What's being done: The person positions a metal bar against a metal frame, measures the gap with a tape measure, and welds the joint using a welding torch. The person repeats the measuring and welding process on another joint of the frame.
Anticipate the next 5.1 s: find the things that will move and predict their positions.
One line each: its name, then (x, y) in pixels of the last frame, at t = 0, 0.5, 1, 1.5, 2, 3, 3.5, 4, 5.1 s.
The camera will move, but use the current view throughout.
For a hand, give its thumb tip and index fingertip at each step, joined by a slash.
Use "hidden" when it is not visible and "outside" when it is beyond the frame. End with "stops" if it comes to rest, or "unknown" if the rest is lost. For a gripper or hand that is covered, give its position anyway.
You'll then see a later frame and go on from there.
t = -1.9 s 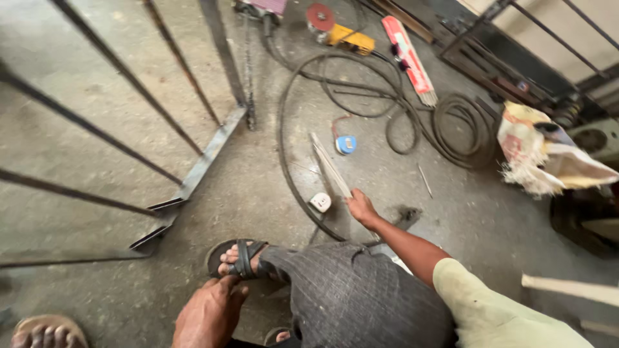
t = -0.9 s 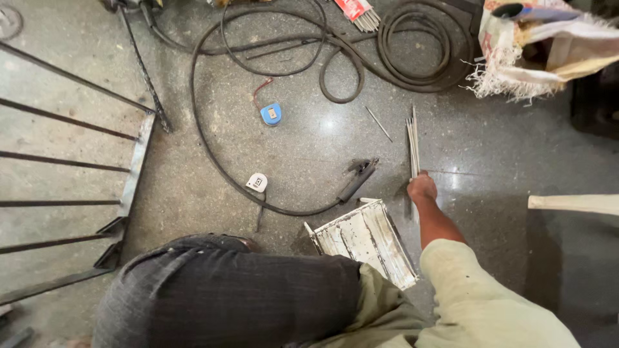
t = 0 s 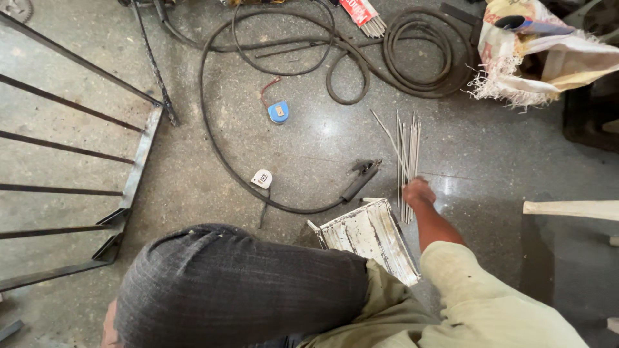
bundle of welding rods: (410, 164) (392, 185) stops
single welding rod: hidden hidden hidden outside (90, 235) (144, 231) (134, 241) (132, 241) (141, 213)
black welding electrode holder with cable: (361, 181) (361, 181) (361, 181) (354, 189) (337, 184) (248, 169) (236, 171) (236, 173) (250, 179)
left hand: (136, 297)/(134, 290) (130, 284)/(131, 270) (121, 214)/(134, 200) (29, 260)/(46, 249) (89, 234)/(87, 234) (161, 214)/(155, 216) (156, 217)/(151, 222) (154, 219)/(148, 223) (135, 219)/(121, 222)
right hand: (406, 188)/(419, 181) (397, 186)/(402, 182) (241, 179)/(246, 179) (344, 162)/(373, 172) (340, 170)/(342, 171) (254, 176)/(238, 175) (240, 177)/(241, 180) (237, 178)/(235, 178) (245, 207)/(235, 182)

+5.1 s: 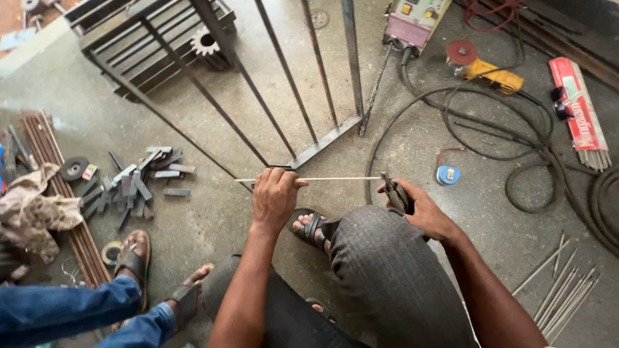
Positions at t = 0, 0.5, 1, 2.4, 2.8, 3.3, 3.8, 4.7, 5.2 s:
single welding rod: (309, 179) (456, 148) (370, 160) (322, 189) (398, 180) (462, 173) (461, 151) (458, 132) (458, 132)
black welding electrode holder with cable: (398, 196) (471, 231) (471, 200) (459, 179) (493, 200) (489, 232) (471, 206) hidden hidden
short flat steel piece: (280, 166) (280, 166) (280, 166) (280, 166) (280, 166) (280, 166) (280, 166) (280, 166) (227, 124)
left hand: (305, 180)/(295, 178) (266, 175)/(261, 170) (294, 182)/(295, 178) (301, 187)/(306, 187) (299, 189)/(305, 190) (297, 191)/(299, 192) (250, 179)/(252, 180) (212, 160)/(217, 167) (248, 157)/(254, 161)
right hand: (383, 216)/(382, 193) (472, 210)/(473, 212) (435, 217)/(432, 194) (408, 214)/(403, 204) (452, 210)/(454, 195) (471, 229)/(478, 229) (473, 209)/(499, 197) (284, 155)/(285, 145) (274, 152)/(275, 147)

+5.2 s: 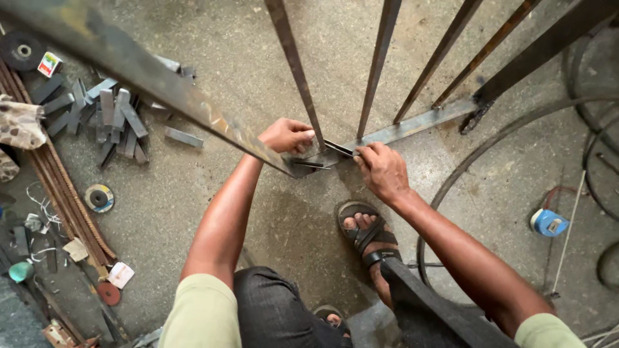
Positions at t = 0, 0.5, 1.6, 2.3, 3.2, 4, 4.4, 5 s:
white and green tape measure: hidden hidden (450, 254) (370, 167) (359, 154) (384, 195) (373, 191) (426, 327)
short flat steel piece: (339, 148) (328, 150) (327, 153) (325, 152) (328, 146) (328, 150) (330, 150) (332, 153)
left hand: (312, 133)/(312, 132) (311, 137)/(315, 137) (313, 138)/(314, 138) (311, 138)/(311, 138) (310, 136)/(312, 139) (309, 140)/(313, 138) (309, 145)/(314, 138) (306, 154)/(317, 143)
right hand: (356, 158)/(358, 149) (417, 184)/(419, 178) (444, 252)/(456, 242) (356, 165)/(361, 163) (351, 151)/(355, 145) (382, 182)/(373, 179) (375, 186)/(364, 173) (417, 307)/(390, 312)

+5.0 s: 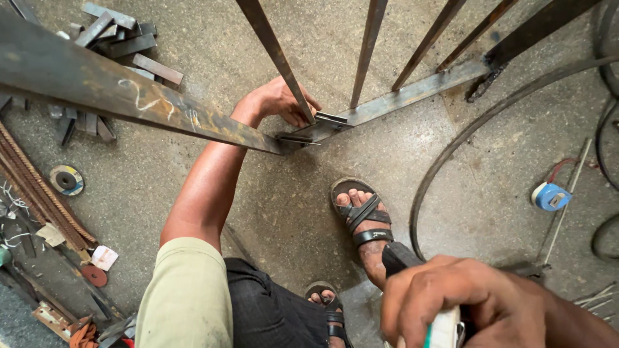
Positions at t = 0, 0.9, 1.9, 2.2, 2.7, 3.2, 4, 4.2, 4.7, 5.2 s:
white and green tape measure: (443, 329) hidden (436, 166) (431, 156) (430, 153) (414, 183) (326, 227) stops
left hand: (304, 125)/(316, 112) (310, 108)/(310, 105) (318, 123)/(322, 117) (319, 120)/(323, 118) (318, 119)/(321, 118) (317, 119)/(317, 117) (316, 119)/(316, 117) stops
right hand: outside/(420, 343) outside (417, 173)/(422, 167) (411, 162)/(417, 157) (411, 161)/(418, 155) (401, 190)/(399, 188) (321, 207)/(321, 206) (320, 204)/(320, 204) (317, 205)/(322, 209) (319, 206)/(323, 211)

